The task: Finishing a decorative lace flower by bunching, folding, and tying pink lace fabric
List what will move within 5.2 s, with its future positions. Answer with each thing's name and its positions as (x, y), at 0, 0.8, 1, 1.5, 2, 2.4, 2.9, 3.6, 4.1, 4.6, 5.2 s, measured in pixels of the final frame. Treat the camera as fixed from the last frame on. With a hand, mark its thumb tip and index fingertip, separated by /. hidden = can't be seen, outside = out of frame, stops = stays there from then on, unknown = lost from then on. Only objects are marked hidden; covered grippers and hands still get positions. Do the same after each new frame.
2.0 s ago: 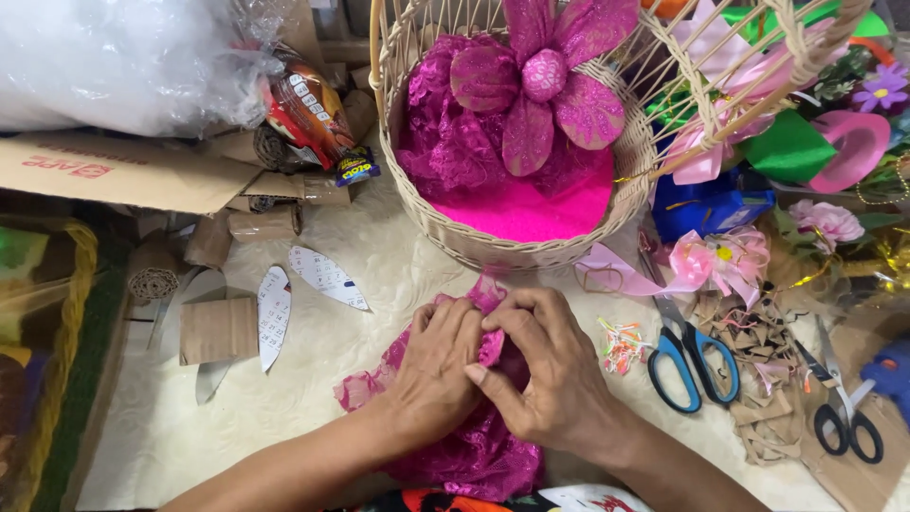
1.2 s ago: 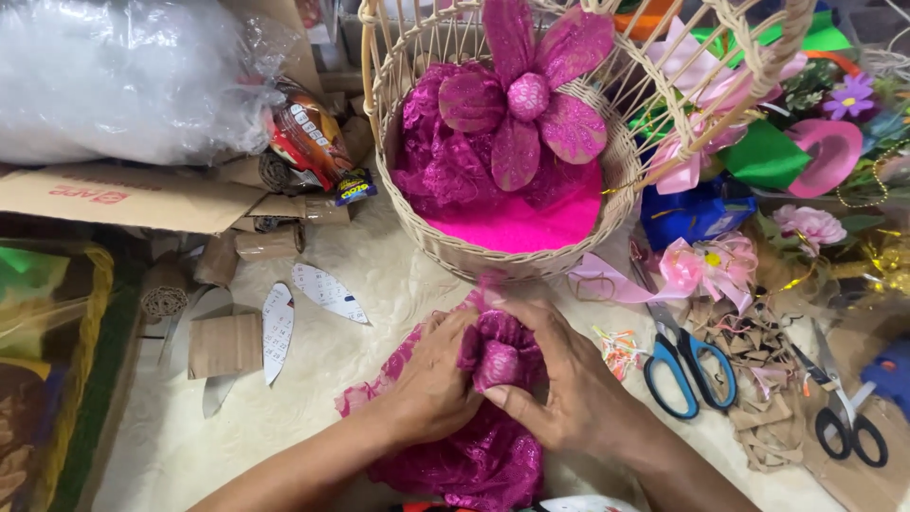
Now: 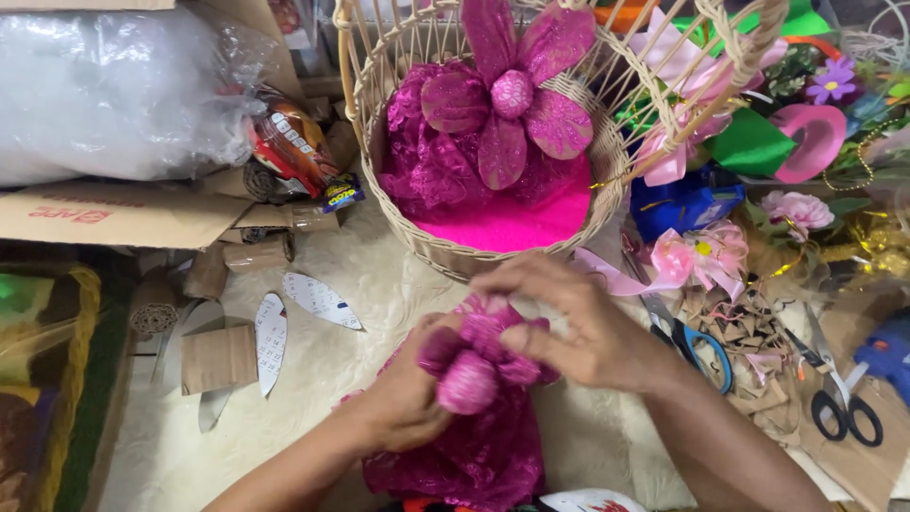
pink lace flower bunch with three petals: (469, 387) (400, 356) (401, 320) (489, 351) (492, 340) (497, 349) (490, 336) (480, 332) (491, 336) (483, 331) (483, 327)
left hand: (497, 368)/(506, 357) (389, 334)/(410, 249) (408, 294)/(419, 274) (501, 379)/(503, 345) (495, 343)/(500, 313) (524, 353)/(517, 318) (507, 335)/(493, 346) (491, 327)/(476, 338) (508, 342)/(499, 328) (500, 328)/(483, 345) (514, 321)/(506, 335)
right hand: (502, 337)/(473, 289) (524, 248)/(514, 228) (451, 341)/(447, 230) (462, 297)/(451, 284) (525, 298)/(501, 278) (514, 295)/(494, 292) (524, 284)/(502, 271) (537, 301)/(568, 309) (532, 302)/(573, 312) (549, 283)/(525, 245) (557, 292)/(524, 271)

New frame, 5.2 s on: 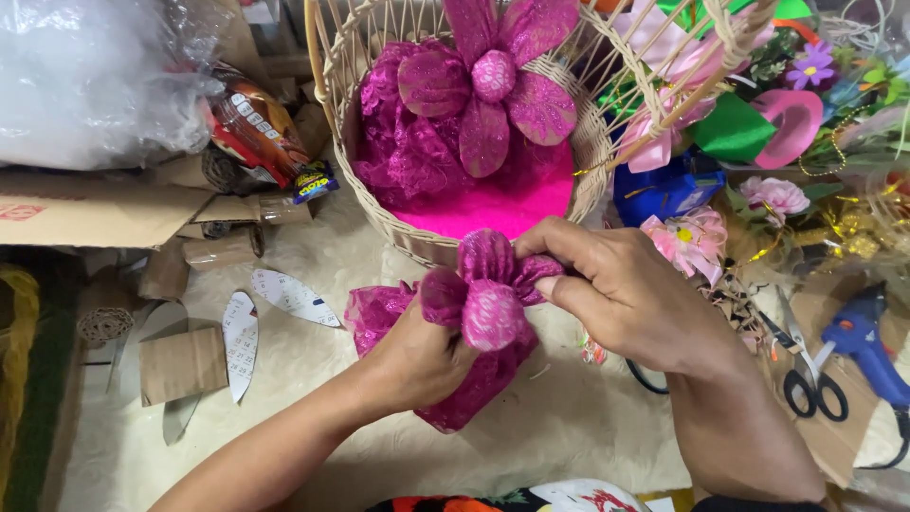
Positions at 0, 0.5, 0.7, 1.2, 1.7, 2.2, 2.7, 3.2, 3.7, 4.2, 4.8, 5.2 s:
pink lace flower bunch with three petals: (473, 320) (456, 315) (455, 319) (464, 320) (438, 320) (453, 342) (458, 340) stops
thin white rubber band: (539, 373) (539, 373) (539, 373) (538, 363) (526, 359) (511, 353) (515, 348) (519, 343) (524, 337) (546, 339) (514, 330) (538, 333)
left hand: (505, 313)/(497, 328) (455, 307)/(443, 325) (464, 303)/(446, 320) (482, 310)/(488, 321) (434, 306)/(448, 317) (483, 339)/(495, 324) (489, 334)/(494, 318) (479, 328)/(481, 337) (476, 332)/(481, 333) (484, 335)/(473, 359) (480, 330)/(476, 350) (485, 327)/(485, 345)
right hand: (550, 282)/(516, 261) (555, 315)/(544, 291) (560, 366)/(543, 355) (556, 357)/(555, 351) (561, 369)/(555, 365) (515, 350)/(504, 343) (503, 342)/(484, 332) (505, 339)/(502, 339) (527, 329)/(526, 341) (544, 341)/(543, 331) (522, 335)/(515, 329) (562, 351)/(550, 349)

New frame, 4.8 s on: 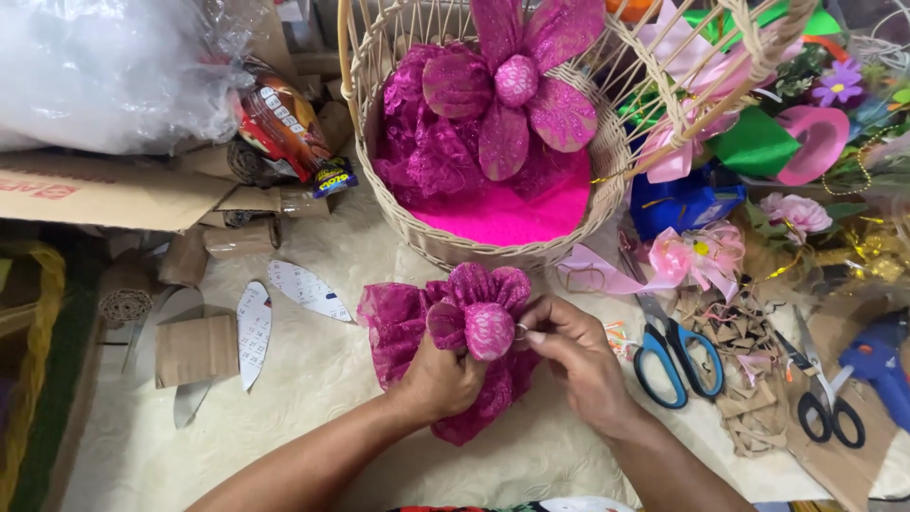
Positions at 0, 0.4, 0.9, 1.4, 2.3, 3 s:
pink lace flower bunch with three petals: (466, 338) (471, 334) (470, 342) (436, 347) (460, 351) (457, 324)
thin white rubber band: (523, 331) (548, 333) (572, 307) (473, 315) (500, 315) (513, 315)
left hand: (489, 330)/(484, 350) (494, 327)/(493, 345) (487, 326)/(492, 340) (507, 344)/(490, 331) (505, 352)/(495, 367) (482, 303)/(459, 337)
right hand: (530, 338)/(524, 331) (571, 353)/(559, 351) (570, 337)/(568, 256) (476, 384)/(477, 291) (509, 389)/(511, 291) (518, 340)/(549, 309)

